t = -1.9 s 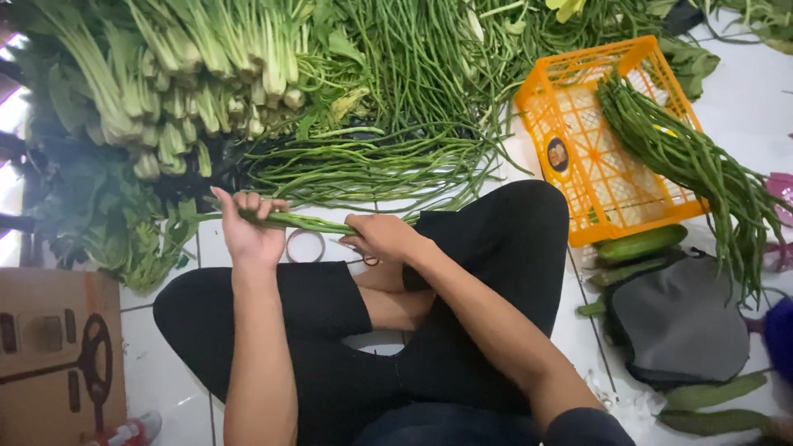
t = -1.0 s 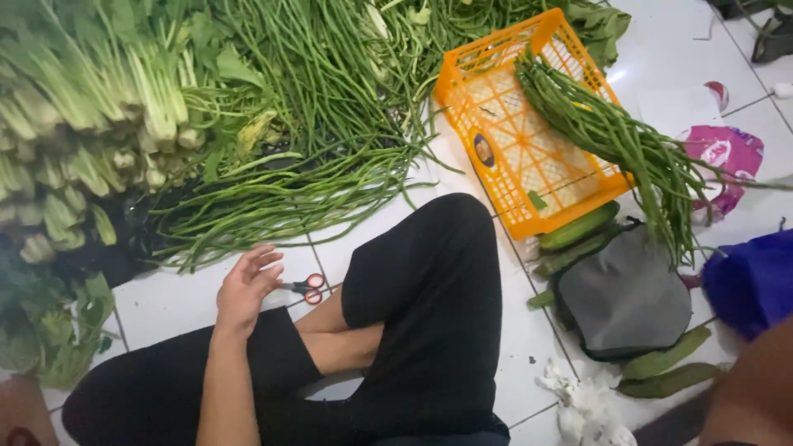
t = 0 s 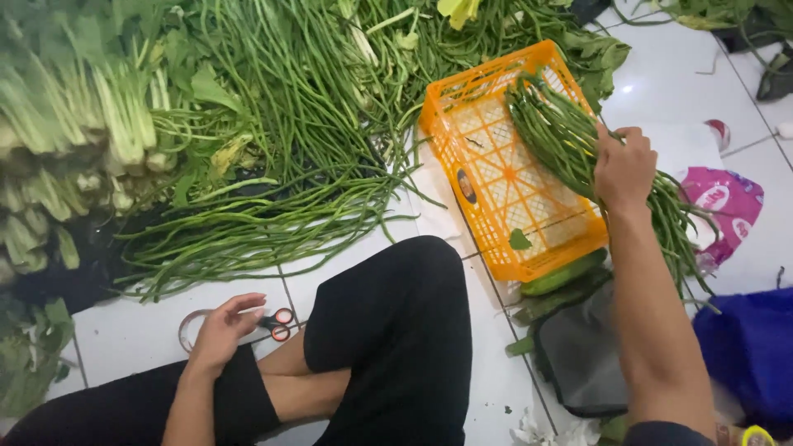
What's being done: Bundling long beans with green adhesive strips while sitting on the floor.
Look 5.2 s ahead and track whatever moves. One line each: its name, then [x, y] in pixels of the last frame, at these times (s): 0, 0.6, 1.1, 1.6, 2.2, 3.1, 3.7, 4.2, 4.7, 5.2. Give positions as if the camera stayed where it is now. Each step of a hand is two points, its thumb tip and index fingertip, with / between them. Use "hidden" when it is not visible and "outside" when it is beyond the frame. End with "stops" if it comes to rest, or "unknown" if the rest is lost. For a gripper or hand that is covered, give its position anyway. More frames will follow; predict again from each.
bundle of long beans: [610, 159] [576, 153] hidden hidden hidden hidden hidden hidden hidden hidden
left hand: [259, 316]/[263, 302] [286, 336]/[290, 313] [265, 341]/[272, 328] [257, 336]/[263, 307] [247, 342]/[256, 309] [246, 339]/[250, 303] [215, 300]/[208, 288] [196, 298]/[186, 297] [203, 295]/[196, 291] [208, 290]/[201, 289]
right hand: [604, 146]/[596, 130] [567, 144]/[571, 116] [293, 322]/[288, 304] [275, 335]/[287, 324] [282, 333]/[287, 312] [275, 333]/[281, 312] [268, 324]/[266, 305] [243, 265]/[225, 234] [242, 265]/[246, 253] [237, 275]/[238, 261]

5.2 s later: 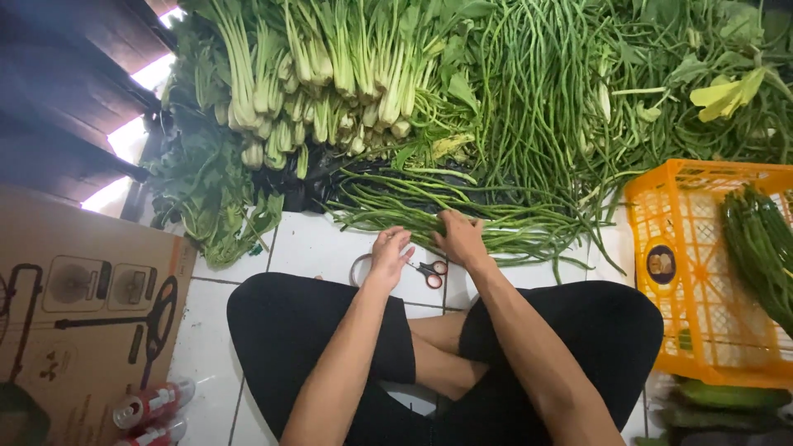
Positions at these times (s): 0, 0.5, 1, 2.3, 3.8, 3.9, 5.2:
handful of long beans: [461, 230] [449, 226] [454, 223] [437, 217] [441, 242] stops
left hand: [410, 232]/[400, 228] [434, 250]/[426, 239] [431, 227]/[419, 221] [432, 188]/[426, 197] [408, 216]/[402, 222] [408, 216]/[403, 223] [398, 206]/[415, 230]
right hand: [436, 231]/[441, 220] [437, 237]/[440, 223] [439, 231]/[442, 219] [436, 226]/[434, 216] [439, 224]/[441, 218] [440, 223]/[439, 215] [453, 253]/[443, 221]

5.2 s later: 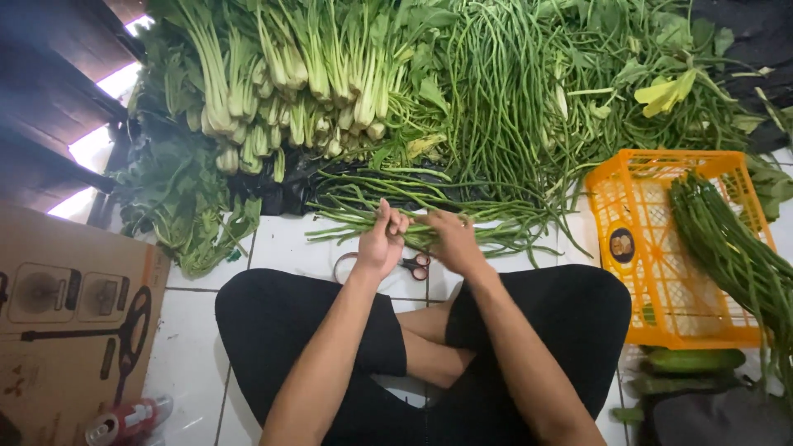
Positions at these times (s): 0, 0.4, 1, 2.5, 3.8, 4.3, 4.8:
handful of long beans: [424, 232] [430, 235] [433, 228] [386, 224] [420, 275] stops
left hand: [376, 202]/[394, 224] [378, 199]/[401, 220] [331, 206]/[354, 223] [282, 190]/[310, 215] [366, 237]/[383, 253] stops
right hand: [431, 247]/[421, 217] [437, 257]/[433, 219] [517, 222]/[524, 205] [435, 241]/[427, 225] [409, 232]/[411, 208] [416, 222]/[419, 205] [446, 240]/[441, 208]

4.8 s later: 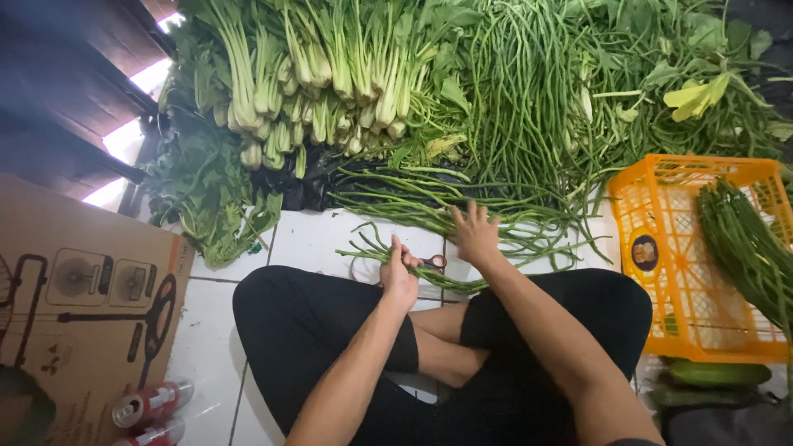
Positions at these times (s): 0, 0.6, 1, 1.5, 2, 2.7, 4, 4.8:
handful of long beans: [436, 278] [438, 277] [442, 264] [473, 272] [461, 278] [433, 258] [436, 262] [436, 266]
left hand: [389, 235]/[402, 252] [384, 231]/[401, 248] [372, 229]/[390, 244] [432, 230]/[442, 249] [469, 267]/[463, 277] [406, 227]/[422, 222] [423, 234]/[433, 236] [433, 242]/[440, 243]
right hand: [462, 240]/[458, 208] [429, 247]/[434, 235] [471, 288]/[472, 269] [545, 275]/[539, 252] [446, 244]/[440, 219] [444, 261]/[438, 249] [427, 237]/[422, 222] [418, 230]/[415, 222]

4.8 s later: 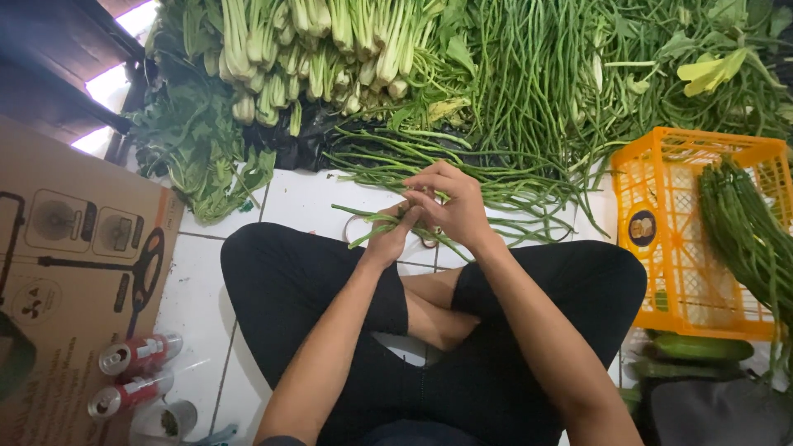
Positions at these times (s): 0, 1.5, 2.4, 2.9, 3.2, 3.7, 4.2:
handful of long beans: [425, 232] [417, 233] stops
left hand: [423, 208]/[430, 210] [419, 203]/[425, 220] [416, 205]/[425, 212] [414, 204]/[423, 208] [412, 205]/[422, 207] [421, 212]/[420, 226] [381, 189]/[394, 211]
right hand: [408, 192]/[405, 184] [397, 204]/[396, 185] [374, 209]/[363, 182] [385, 212]/[382, 196] [398, 208]/[401, 192] [398, 203]/[399, 197] [408, 262]/[413, 228]

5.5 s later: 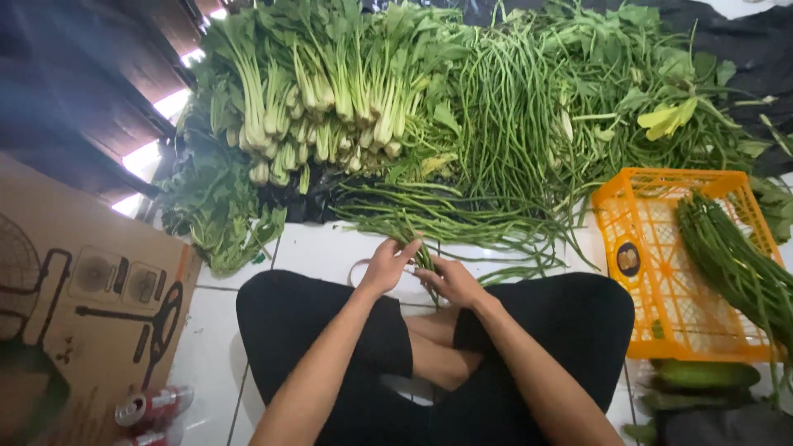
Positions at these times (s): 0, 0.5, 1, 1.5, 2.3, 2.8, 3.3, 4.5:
handful of long beans: [421, 256] [424, 249] [426, 258] [423, 269] [424, 277] stops
left hand: [422, 243]/[420, 242] [409, 234]/[397, 216] [399, 231]/[401, 223] [383, 227]/[395, 232] [401, 236]/[406, 242] [412, 241]/[412, 244] [421, 247]/[419, 244] [414, 244]/[416, 245]

